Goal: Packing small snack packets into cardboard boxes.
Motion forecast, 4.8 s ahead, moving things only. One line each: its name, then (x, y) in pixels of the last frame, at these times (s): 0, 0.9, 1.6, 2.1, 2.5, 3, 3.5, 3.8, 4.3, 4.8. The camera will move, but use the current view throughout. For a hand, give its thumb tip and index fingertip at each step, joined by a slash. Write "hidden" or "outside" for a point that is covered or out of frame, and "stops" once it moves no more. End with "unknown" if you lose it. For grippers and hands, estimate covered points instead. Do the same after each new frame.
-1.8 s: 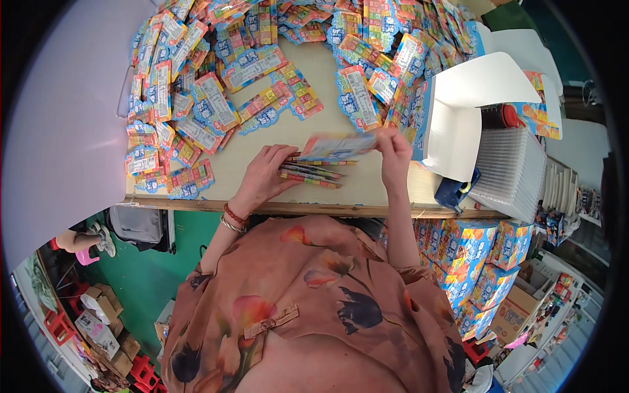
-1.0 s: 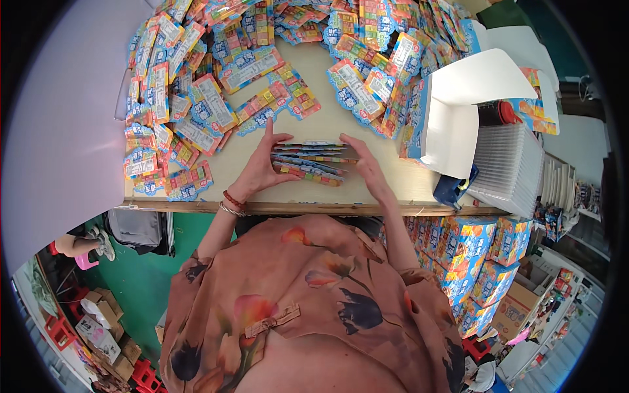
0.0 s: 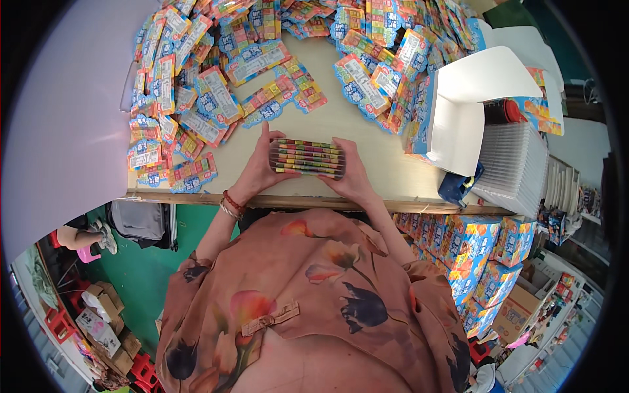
colorful snack packet: hidden (372, 101) (372, 101) (338, 125) (334, 134) (310, 137) hidden hidden hidden hidden
left hand: (296, 176)/(265, 120) (299, 176)/(287, 141) (299, 179)/(289, 138) (298, 181)/(288, 139) (299, 180)/(289, 135) (303, 179)/(272, 122) (296, 179)/(268, 121) (296, 179)/(269, 120) (296, 180)/(259, 118) (297, 177)/(272, 123)
right hand: (322, 174)/(335, 139) (363, 120)/(363, 99) (388, 123)/(404, 101) (354, 144)/(366, 118) (348, 147)/(355, 130) (359, 155)/(350, 126) (359, 148)/(346, 125) (349, 149)/(340, 129) (338, 152)/(337, 132) (338, 151)/(341, 132)

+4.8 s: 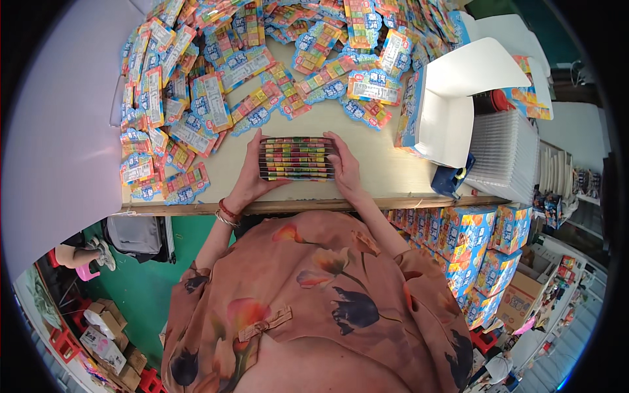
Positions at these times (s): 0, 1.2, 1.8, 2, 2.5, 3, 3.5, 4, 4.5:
stack of colorful snack packets: (296, 158) (296, 158) (296, 156) (297, 156) (444, 137) (446, 128) (441, 130) (432, 134) (425, 133)
colorful snack packet: (374, 86) (322, 117) (299, 136) hidden hidden hidden hidden hidden hidden
left hand: (290, 181)/(261, 129) (289, 179)/(272, 135) (288, 183)/(271, 128) (285, 183)/(272, 128) (415, 153)/(437, 103) (428, 139)/(435, 95) (422, 147)/(434, 104) (415, 139)/(418, 107) (418, 141)/(408, 109)
right hand: (328, 152)/(330, 133) (351, 125)/(350, 118) (319, 182)/(330, 131) (315, 180)/(328, 135) (439, 174)/(467, 126) (451, 158)/(467, 141) (445, 151)/(454, 140) (448, 147)/(446, 141) (438, 151)/(436, 153)

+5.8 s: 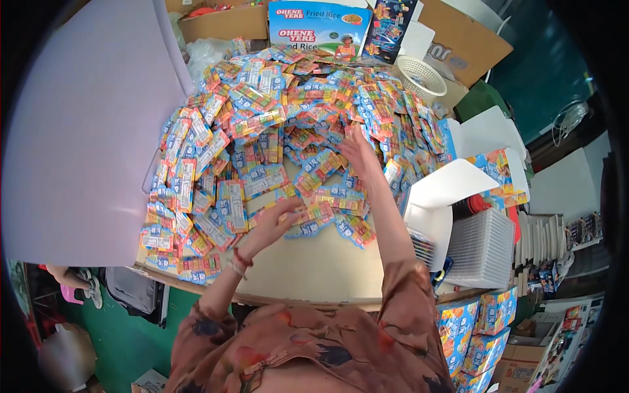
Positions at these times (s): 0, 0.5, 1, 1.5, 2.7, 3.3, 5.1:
stack of colorful snack packets: hidden (343, 98) (335, 114) (334, 160) (315, 180) (310, 178) (302, 249)
left hand: (300, 219)/(302, 206) (299, 223)/(301, 212) (298, 202)/(294, 185) (313, 170)/(306, 165) (321, 187)/(311, 176) (313, 183)/(309, 176) (293, 266)/(293, 226)
right hand: (356, 127)/(352, 132) (332, 98)/(329, 101) (333, 119)/(336, 118) (323, 186)/(329, 179) (336, 192)/(336, 196) (371, 171)/(371, 177) (336, 237)/(326, 224)

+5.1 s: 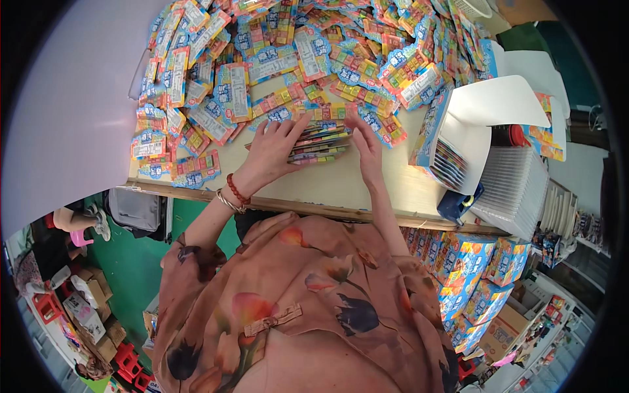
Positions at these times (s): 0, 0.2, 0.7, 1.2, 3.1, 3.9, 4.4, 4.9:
stack of colorful snack packets: (318, 141) (319, 141) (306, 146) (297, 157) (298, 162) (282, 166) (288, 167) (297, 162)
colorful snack packet: hidden hidden hidden hidden hidden hidden (278, 149) (304, 132)
left hand: (307, 162)/(310, 112) (309, 162)/(310, 109) (292, 171)/(304, 112) (291, 190)/(248, 130) (288, 176)/(260, 137) (289, 184)/(277, 142) (290, 184)/(280, 140) (290, 182)/(271, 139)
right hand: (361, 130)/(349, 114) (355, 131)/(347, 113) (307, 168)/(313, 115) (300, 173)/(317, 127) (308, 141)/(312, 142) (279, 165)/(280, 162) (281, 146)/(277, 140) (284, 115)/(286, 113)

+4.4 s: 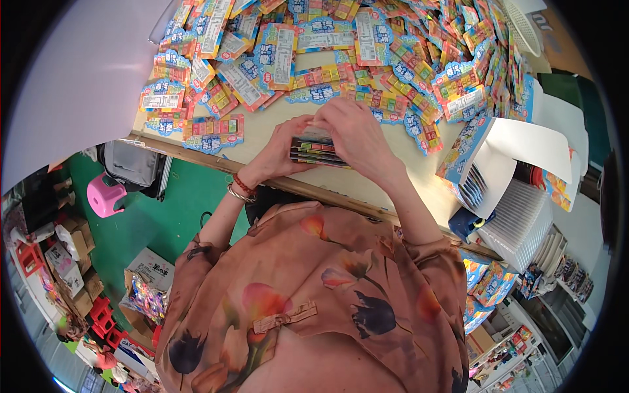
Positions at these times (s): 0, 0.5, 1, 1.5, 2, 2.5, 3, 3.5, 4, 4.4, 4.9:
stack of colorful snack packets: (318, 149) (330, 146) (319, 144) (324, 149) (331, 148) (335, 151) (341, 148) (340, 152) (341, 146) (350, 154) (347, 150)
colorful snack packet: (319, 131) (343, 117) (337, 121) (329, 127) (338, 129) (339, 126) (348, 130) (344, 132) hidden hidden hidden
left hand: (317, 167)/(316, 119) (317, 165)/(307, 116) (314, 166)/(313, 120) (317, 165)/(312, 121) (316, 165)/(314, 115) (319, 170)/(316, 110) (322, 164)/(324, 115) (322, 170)/(329, 108) (318, 163)/(320, 96) (331, 176)/(327, 119) (325, 169)/(329, 114)
right hand: (324, 128)/(321, 120) (326, 93)/(328, 91) (317, 148)/(318, 142) (336, 113)/(332, 105) (319, 113)/(322, 112) (384, 130)/(364, 123) (389, 148)/(374, 130) (375, 142)/(375, 133) (385, 144)/(375, 134) (395, 166)/(396, 136) (391, 165)/(386, 136)

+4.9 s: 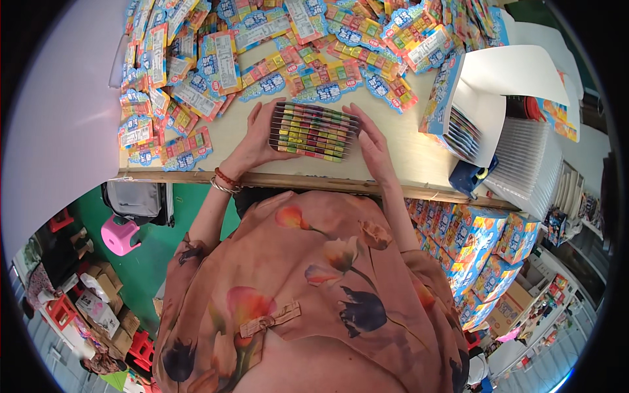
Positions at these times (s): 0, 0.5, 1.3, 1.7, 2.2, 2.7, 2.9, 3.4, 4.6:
right hand: (360, 133)/(352, 105) (355, 139)/(351, 108) (352, 139)/(351, 110) (351, 135)/(349, 111) (352, 130)/(349, 110) (353, 129)/(349, 110) (353, 129)/(348, 110) (354, 129)/(348, 110) (353, 115)/(349, 107)

